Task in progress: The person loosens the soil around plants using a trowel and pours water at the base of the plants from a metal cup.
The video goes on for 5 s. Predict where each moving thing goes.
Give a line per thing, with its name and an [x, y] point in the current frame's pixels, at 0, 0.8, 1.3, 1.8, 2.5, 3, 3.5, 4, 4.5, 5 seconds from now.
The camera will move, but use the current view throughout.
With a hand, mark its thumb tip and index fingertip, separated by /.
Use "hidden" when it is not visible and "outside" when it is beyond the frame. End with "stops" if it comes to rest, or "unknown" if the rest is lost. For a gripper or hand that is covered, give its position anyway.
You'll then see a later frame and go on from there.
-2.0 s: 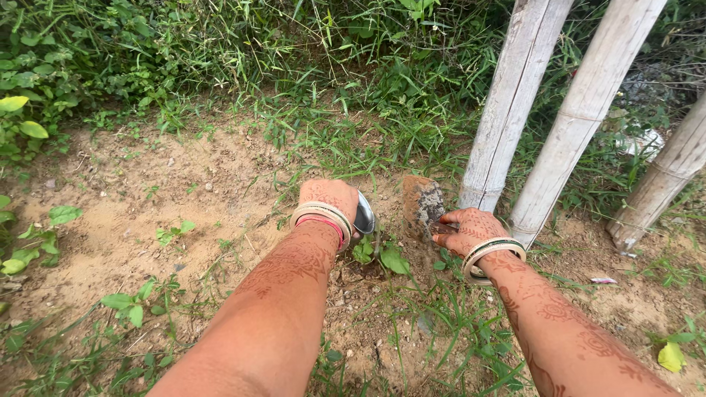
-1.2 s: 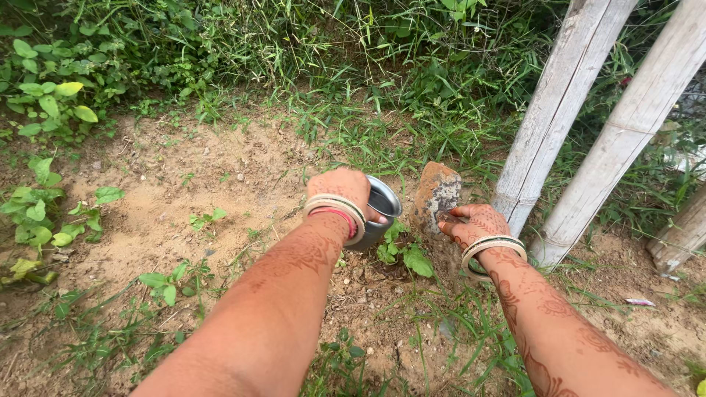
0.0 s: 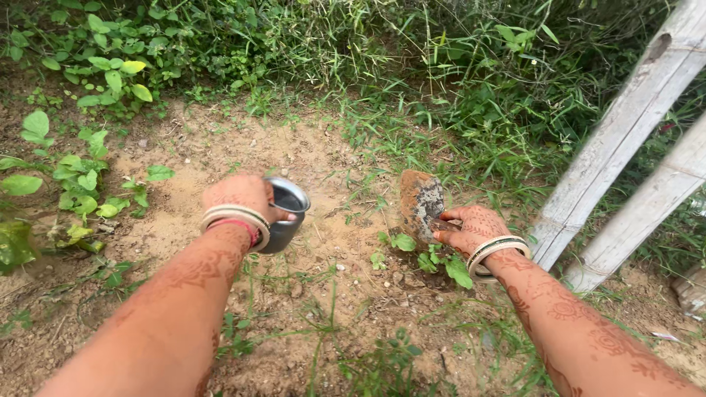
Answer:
steel cup: [278, 215] [131, 236] [48, 235] [72, 250] [130, 241] [128, 232] [111, 244] [86, 238] [43, 196] [16, 275]
rusty trowel: [425, 208] [310, 204] [247, 206] [213, 200] [180, 187] [187, 185] [190, 188] [196, 182] [158, 185] [137, 200]
left hand: [293, 221]/[265, 207] [149, 234]/[116, 226] [64, 228]/[31, 220] [88, 244]/[63, 236] [140, 246]/[123, 240] [139, 241]/[121, 237] [118, 246]/[102, 241] [91, 238]/[75, 233] [46, 191]/[21, 192] [13, 285]/outside
right hand: [437, 237]/[443, 220] [326, 231]/[333, 211] [262, 230]/[273, 219] [225, 224]/[238, 204] [196, 210]/[209, 193] [201, 205]/[212, 188] [206, 207]/[217, 193] [209, 201]/[221, 190] [168, 202]/[179, 189] [140, 208]/[155, 203]

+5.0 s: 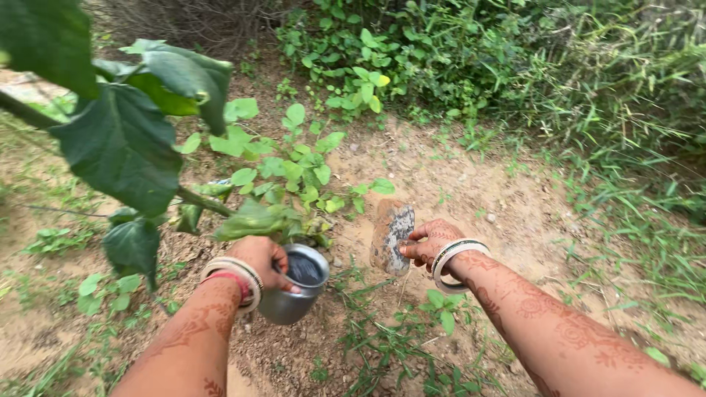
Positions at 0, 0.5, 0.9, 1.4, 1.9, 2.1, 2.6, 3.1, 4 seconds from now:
steel cup: [293, 285] [264, 288] [282, 292] [287, 304] [290, 313] [303, 306] [337, 292] [351, 281] [330, 287]
rusty trowel: [395, 238] [364, 252] [364, 244] [398, 219] [377, 233] [370, 226] [393, 222] [370, 234] [349, 229]
left hand: [292, 296]/[274, 279] [266, 300]/[251, 281] [289, 296]/[267, 281] [297, 304]/[273, 288] [302, 305]/[274, 296] [315, 296]/[288, 291] [343, 286]/[316, 287] [361, 281]/[333, 282] [340, 295]/[307, 292]
right hand: [402, 251]/[407, 245] [354, 255]/[359, 258] [360, 262]/[371, 251] [401, 236]/[409, 225] [379, 240]/[394, 243] [374, 233]/[385, 234] [397, 228]/[403, 227] [372, 242]/[373, 237] [377, 243]/[368, 232]

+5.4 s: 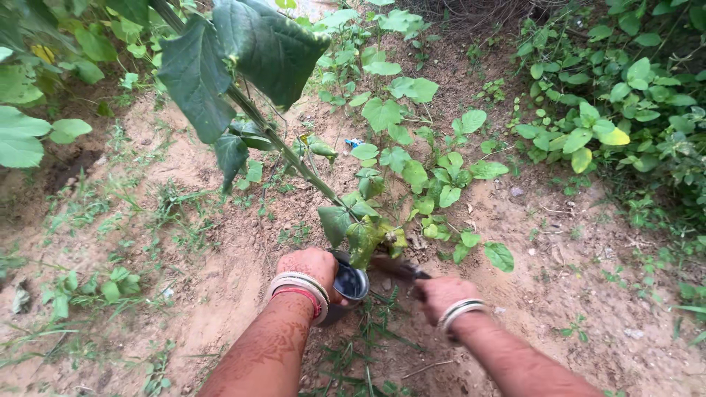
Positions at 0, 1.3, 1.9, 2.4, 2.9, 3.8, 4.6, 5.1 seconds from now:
steel cup: [344, 291] [337, 282] [333, 282] [348, 277] [355, 278] [362, 285] [367, 283] [372, 285]
rusty trowel: [403, 270] [392, 291] [411, 267] [422, 248] [416, 258] [434, 248] [420, 252] [434, 242]
left hand: [343, 307]/[322, 277] [335, 300]/[315, 273] [332, 300]/[313, 272] [345, 296]/[326, 269] [352, 295]/[337, 268] [361, 298]/[336, 266] [365, 301]/[344, 269] [372, 297]/[351, 269]
right hand: [425, 304]/[420, 292] [425, 323]/[411, 303] [430, 307]/[428, 285] [423, 277]/[427, 264] [412, 294]/[421, 274] [430, 277]/[439, 264] [418, 289]/[426, 277] [438, 267]/[446, 252]

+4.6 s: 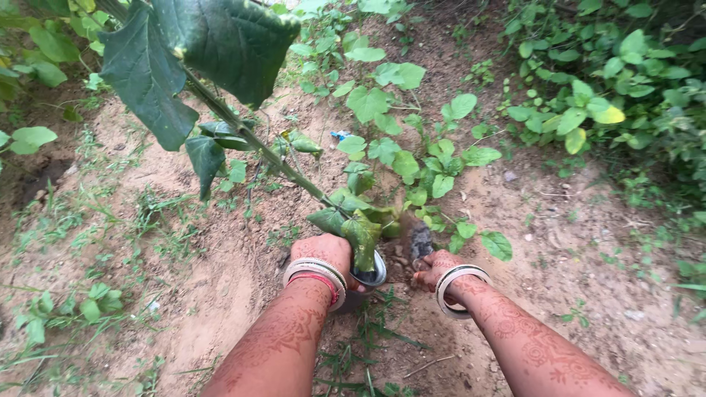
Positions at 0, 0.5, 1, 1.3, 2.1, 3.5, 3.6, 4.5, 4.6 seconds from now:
steel cup: [361, 277] [367, 279] [369, 277] [368, 279] [344, 282] [401, 277] [396, 278] [385, 269] [385, 267]
rusty trowel: [418, 240] [431, 229] [425, 224] [417, 236] [412, 281] [519, 306] [513, 306] [521, 352] [520, 351]
left hand: [359, 296]/[336, 263] [366, 291]/[344, 263] [368, 294]/[345, 259] [367, 296]/[345, 260] [345, 294]/[319, 261] [405, 289]/[379, 260] [402, 289]/[377, 262] [401, 265]/[372, 238] [401, 262]/[371, 235]
right hand: [417, 279]/[425, 266] [436, 256]/[445, 239] [421, 263]/[434, 245] [423, 278]/[427, 264] [456, 307]/[437, 287] [544, 351]/[533, 314] [542, 352]/[532, 315] outside/[544, 369] outside/[540, 367]

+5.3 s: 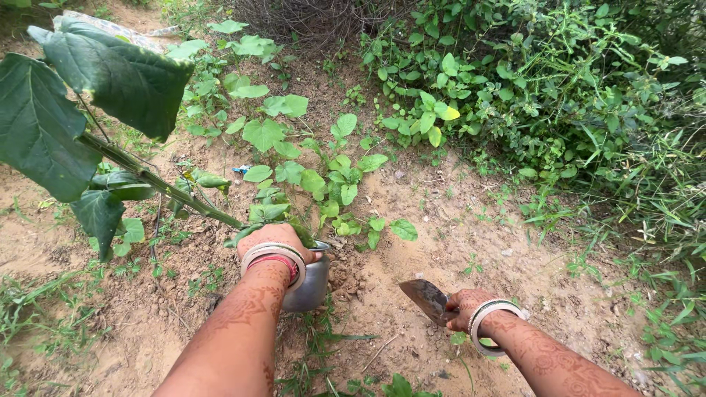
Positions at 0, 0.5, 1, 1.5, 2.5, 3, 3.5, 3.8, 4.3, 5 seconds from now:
steel cup: [306, 278] [314, 272] [334, 264] [351, 258] [396, 262] [393, 228] [370, 246] [357, 250] [357, 242] [357, 243]
rusty trowel: [428, 302] [428, 305] [433, 294] [433, 325] [451, 346] stops
left hand: [323, 257]/[286, 250] [329, 245]/[298, 240] [344, 241]/[304, 238] [358, 232]/[313, 232] [408, 246]/[377, 238] [368, 227]/[366, 201] [292, 285]/[304, 235] [290, 247]/[298, 214] [279, 262]/[284, 254] [268, 258]/[271, 245]
right hand: [451, 329]/[449, 310] [447, 334]/[447, 314] [452, 323]/[451, 308] [470, 359]/[458, 344] [401, 261]/[409, 245] [395, 229]/[405, 217] [363, 254]/[379, 237] [354, 262]/[369, 245] stops

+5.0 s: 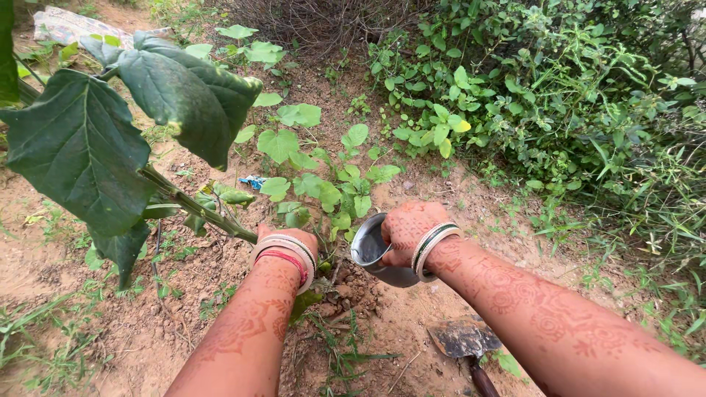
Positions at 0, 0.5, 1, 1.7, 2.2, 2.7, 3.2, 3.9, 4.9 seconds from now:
steel cup: [385, 250] [379, 251] [375, 251] [319, 223] [305, 219] [305, 220] [306, 221] [327, 259] [272, 292]
left hand: [300, 268]/[299, 256] [327, 287]/[302, 257] [347, 266]/[325, 229] [327, 244]/[311, 231] [315, 239]/[296, 226] [312, 244]/[295, 229] [313, 245]/[296, 229] [326, 279]/[311, 261] [259, 323]/[254, 296]
right hand: [386, 266]/[395, 249] [385, 267]/[395, 253] [376, 256]/[387, 242] [360, 233]/[369, 205] [324, 305]/[327, 282] [310, 310]/[319, 279] [311, 307]/[313, 280] [378, 278]/[372, 273] [309, 307]/[312, 297]

